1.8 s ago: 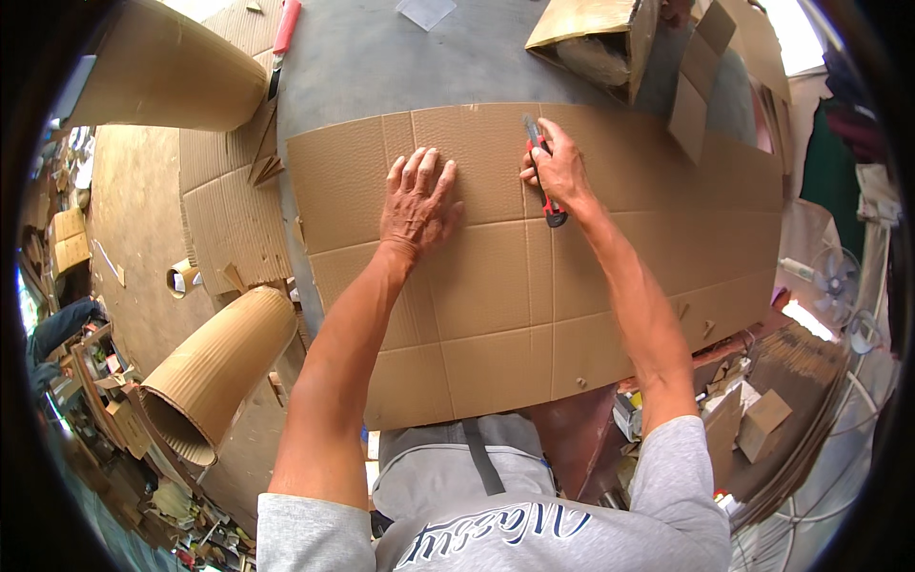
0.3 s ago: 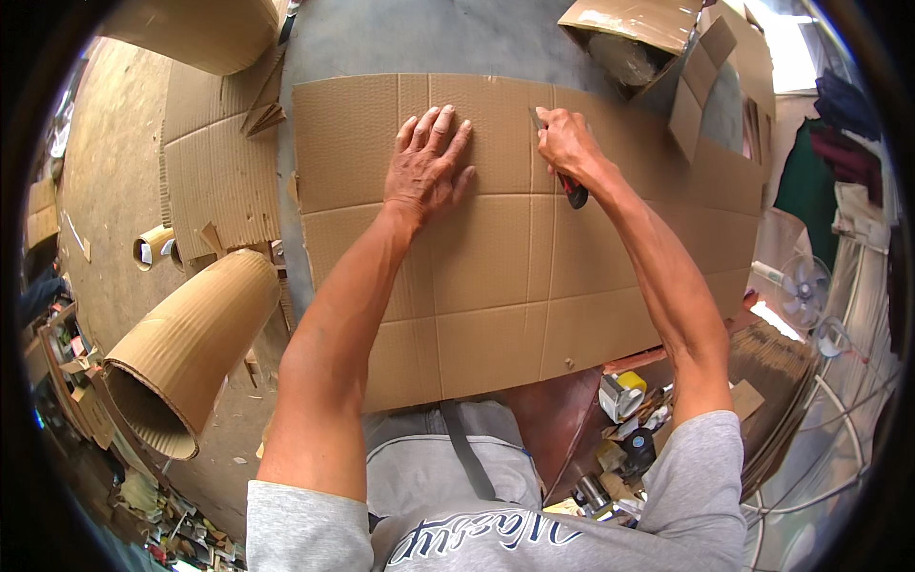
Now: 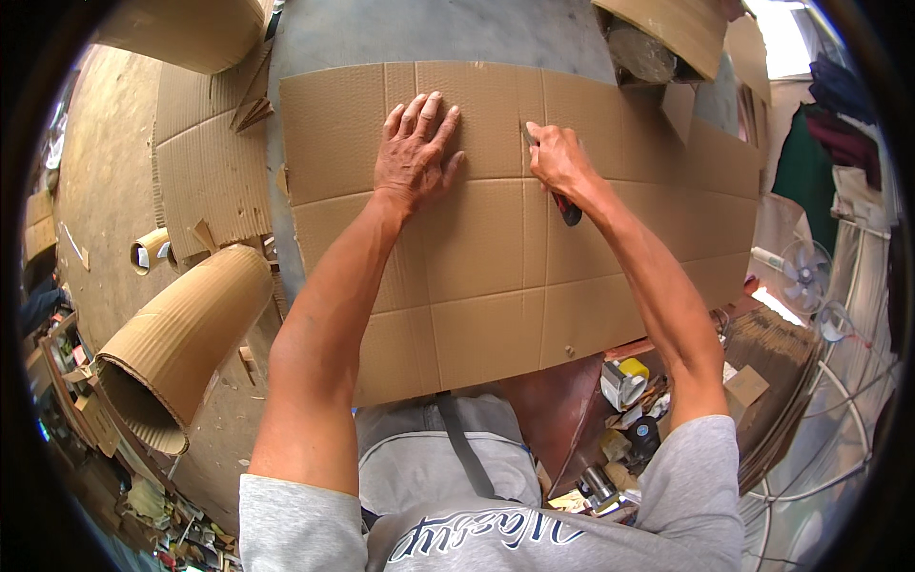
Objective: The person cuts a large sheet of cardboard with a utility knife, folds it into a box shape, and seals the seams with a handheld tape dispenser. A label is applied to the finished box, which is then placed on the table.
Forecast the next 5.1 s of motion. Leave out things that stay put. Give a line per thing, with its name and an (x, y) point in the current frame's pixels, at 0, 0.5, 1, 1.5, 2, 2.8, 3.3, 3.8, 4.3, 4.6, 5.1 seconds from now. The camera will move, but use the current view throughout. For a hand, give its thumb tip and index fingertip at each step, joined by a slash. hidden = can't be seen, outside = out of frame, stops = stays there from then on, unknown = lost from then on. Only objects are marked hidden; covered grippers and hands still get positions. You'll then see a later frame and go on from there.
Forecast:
red and black utility knife: (553, 180) (553, 243) (548, 311) (542, 333) (546, 334) (546, 351) (552, 348) (541, 337) (539, 353) (538, 353) (534, 368)
left hand: (459, 152)/(456, 109) (457, 148)/(455, 106) (458, 144)/(454, 102) (454, 136)/(452, 96) (468, 292)/(460, 253) (471, 286)/(463, 248) unknown
right hand: (536, 141)/(530, 132) (537, 207)/(532, 195) (540, 276)/(533, 255) (533, 319)/(530, 296) (534, 310)/(531, 295) (534, 329)/(534, 316) (540, 320)/(538, 301) (533, 307)/(534, 286) (529, 325)/(530, 307) (530, 327)/(529, 309) (527, 353)/(528, 342)

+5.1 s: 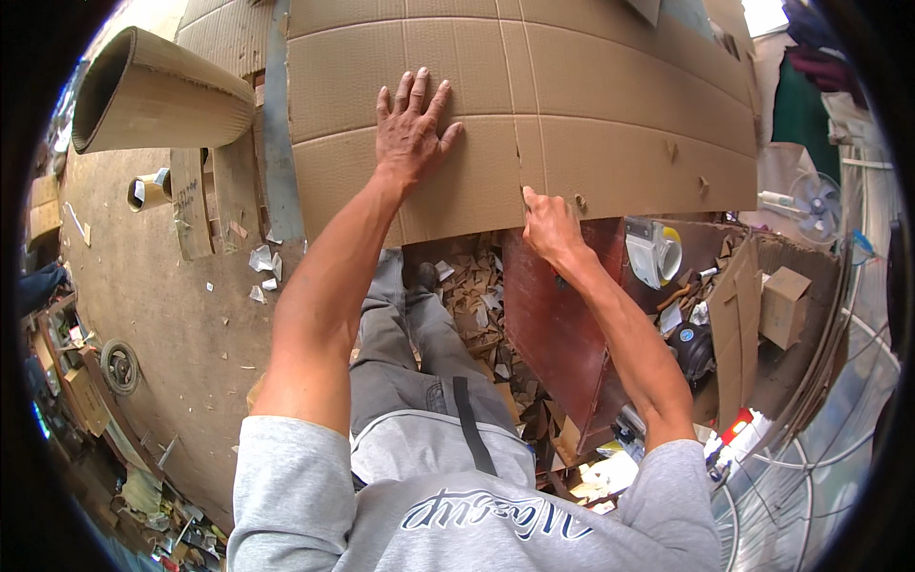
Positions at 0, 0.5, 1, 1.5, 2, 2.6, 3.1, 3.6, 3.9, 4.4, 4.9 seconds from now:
red and black utility knife: (543, 237) (551, 388) (606, 329) (633, 300) (629, 298) hidden hidden hidden hidden hidden hidden
large cardboard sheet: (515, 79) (515, 79) (515, 79) (515, 79) (515, 79) (515, 79) (515, 79) (507, 107) (508, 114) (503, 112) (513, 108)
right hand: (533, 216)/(532, 204) (542, 364)/(541, 353) (618, 321)/(617, 315) (635, 296)/(639, 288) (651, 303)/(646, 309) (534, 70)/(536, 57) outside outside unknown

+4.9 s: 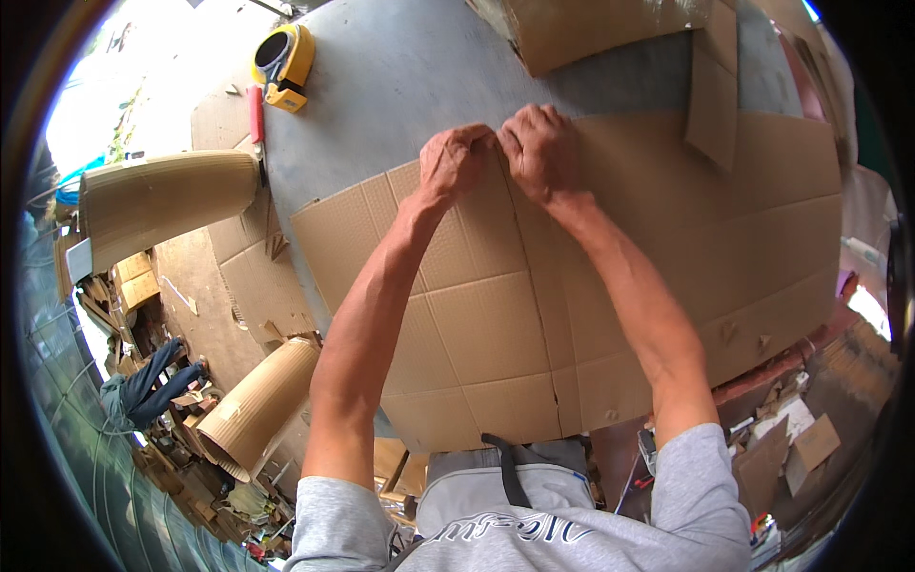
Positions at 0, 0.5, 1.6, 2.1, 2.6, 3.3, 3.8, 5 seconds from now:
red and black utility knife: hidden hidden (648, 477) (653, 477) (577, 292) (535, 183) (555, 242) (546, 194)
large cardboard sheet: (565, 279) (571, 277) (590, 257) (587, 275) stops
left hand: (484, 140)/(485, 143) (490, 137)/(487, 145) (454, 101)/(439, 109) (436, 203)/(420, 174) (449, 250)/(435, 219) (457, 251)/(440, 218) stops
right hand: (501, 134)/(514, 136) (510, 152)/(517, 140) (620, 479)/(625, 478) (627, 482)/(640, 485) (572, 303)/(585, 261) (527, 179)/(526, 162) (554, 232)/(551, 217) (536, 184)/(531, 173)

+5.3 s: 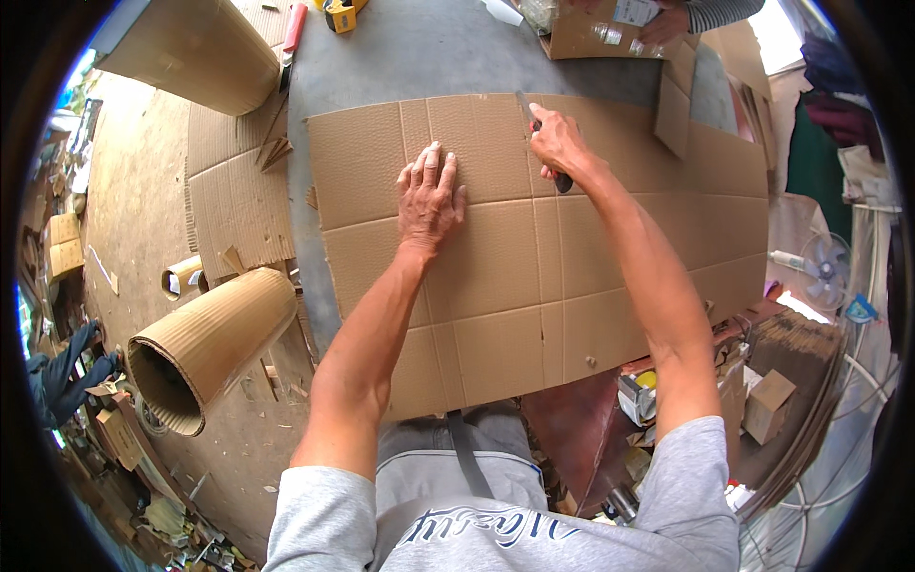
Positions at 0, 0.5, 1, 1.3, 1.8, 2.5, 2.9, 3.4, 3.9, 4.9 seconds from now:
red and black utility knife: (545, 146) (549, 151) (561, 211) (565, 249) (566, 335) (570, 447) (580, 313) (553, 242) (545, 343) (592, 459)
large cardboard sheet: (546, 247) (546, 247) (546, 247) (546, 247) (546, 247) (546, 247) (546, 247) (650, 232) (661, 227) (661, 227)
smaller creased cardboard piece: hidden hidden hidden hidden hidden (434, 255) (434, 255) (412, 266) (422, 296) (422, 296)
left hand: (460, 189)/(452, 154) (460, 190)/(450, 155) (461, 187)/(451, 153) (460, 186)/(451, 152) (460, 183)/(449, 149) (459, 182)/(450, 147) (405, 235)/(367, 203) (336, 282)/(318, 288) (394, 332)/(384, 316) (379, 390)/(381, 385)
right hand: (541, 133)/(532, 125) (540, 130)/(530, 112) (554, 189)/(545, 173) (558, 227)/(548, 208) (560, 340)/(555, 296) (562, 457)/(564, 440) (565, 314)/(578, 316) (544, 245)/(565, 221) (539, 333)/(538, 322) (592, 455)/(588, 448)

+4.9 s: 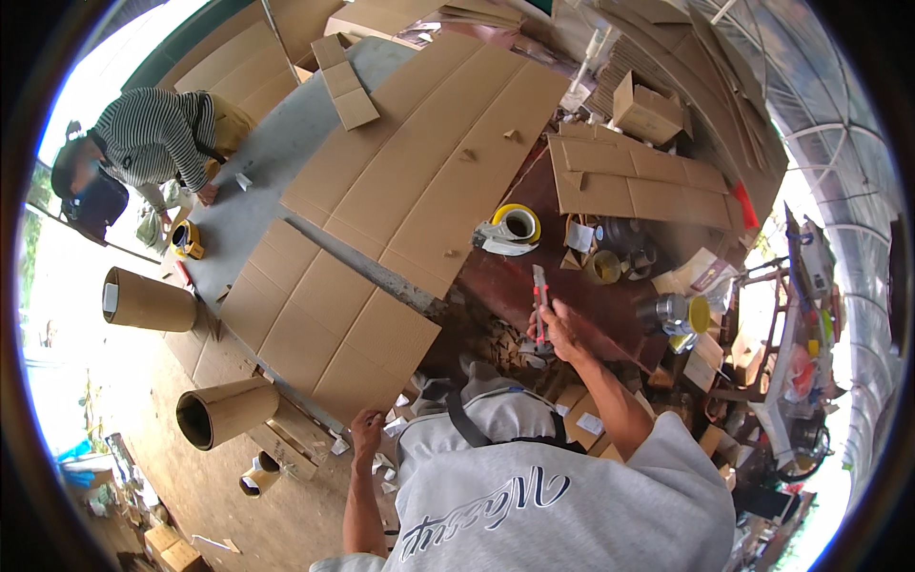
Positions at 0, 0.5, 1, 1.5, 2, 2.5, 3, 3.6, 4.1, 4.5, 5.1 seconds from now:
red and black utility knife: (542, 309) (562, 265) hidden hidden hidden hidden hidden hidden hidden hidden hidden
smaller creased cardboard piece: (322, 317) (322, 317) (322, 317) (322, 317) (322, 317) (322, 317) (305, 310) (319, 335) (352, 344) (331, 350) (312, 338)
rolled corrugated cardboard tube: (227, 410) (227, 410) (248, 339) (240, 335) (274, 322) (279, 312) (282, 312) (294, 331) (299, 362) stops
left hand: (380, 415)/(381, 412) (297, 440)/(305, 440) (265, 366)/(247, 366) (253, 367)/(242, 372) (275, 356)/(262, 356) (281, 353)/(269, 357) (288, 352)/(271, 360) (306, 359)/(288, 376) (399, 401)/(406, 400) (330, 374)/(344, 369) (324, 384)/(302, 387)
right hand: (538, 307)/(535, 307) (535, 281)/(533, 260) (297, 305)/(304, 268) (283, 277)/(296, 261) (373, 281)/(372, 272) (274, 285)/(254, 271) (283, 280)/(251, 266) (292, 322)/(285, 308) (303, 324)/(292, 311) (333, 361)/(312, 344) (325, 344)/(291, 338)

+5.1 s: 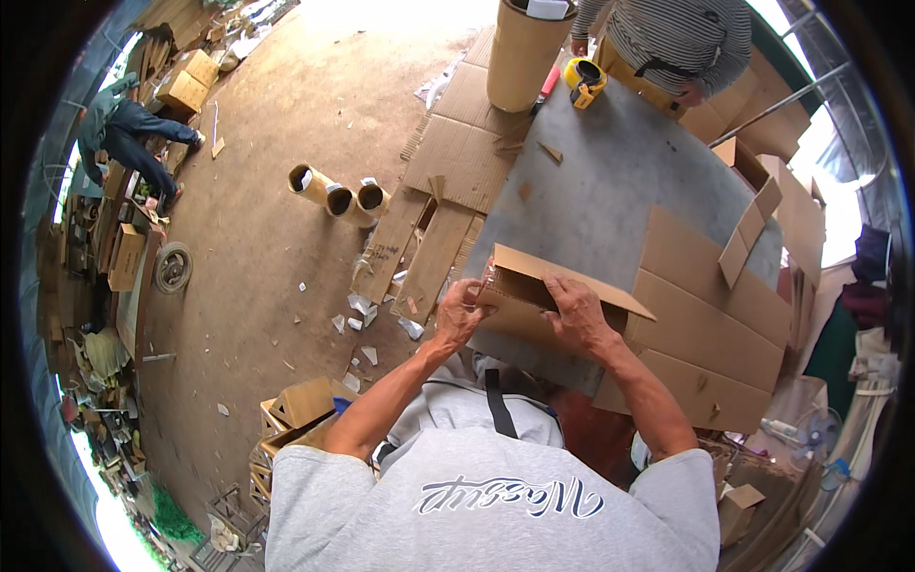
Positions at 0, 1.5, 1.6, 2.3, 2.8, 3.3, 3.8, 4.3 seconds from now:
smaller creased cardboard piece: (550, 300) (570, 300) (570, 301) (562, 308) (555, 303) stops
left hand: (493, 310)/(481, 282) (520, 304)/(532, 284) (537, 311)/(546, 283) (525, 308)/(540, 285) (477, 218)/(500, 228) (484, 228)/(505, 228) (483, 230)/(503, 238) (485, 232)/(506, 240)
right hand: (547, 317)/(547, 277) (556, 317)/(556, 292) (552, 315)/(553, 291) (587, 327)/(591, 308) (577, 319)/(584, 303) (579, 314)/(586, 299) (573, 320)/(587, 288) (572, 317)/(582, 293)

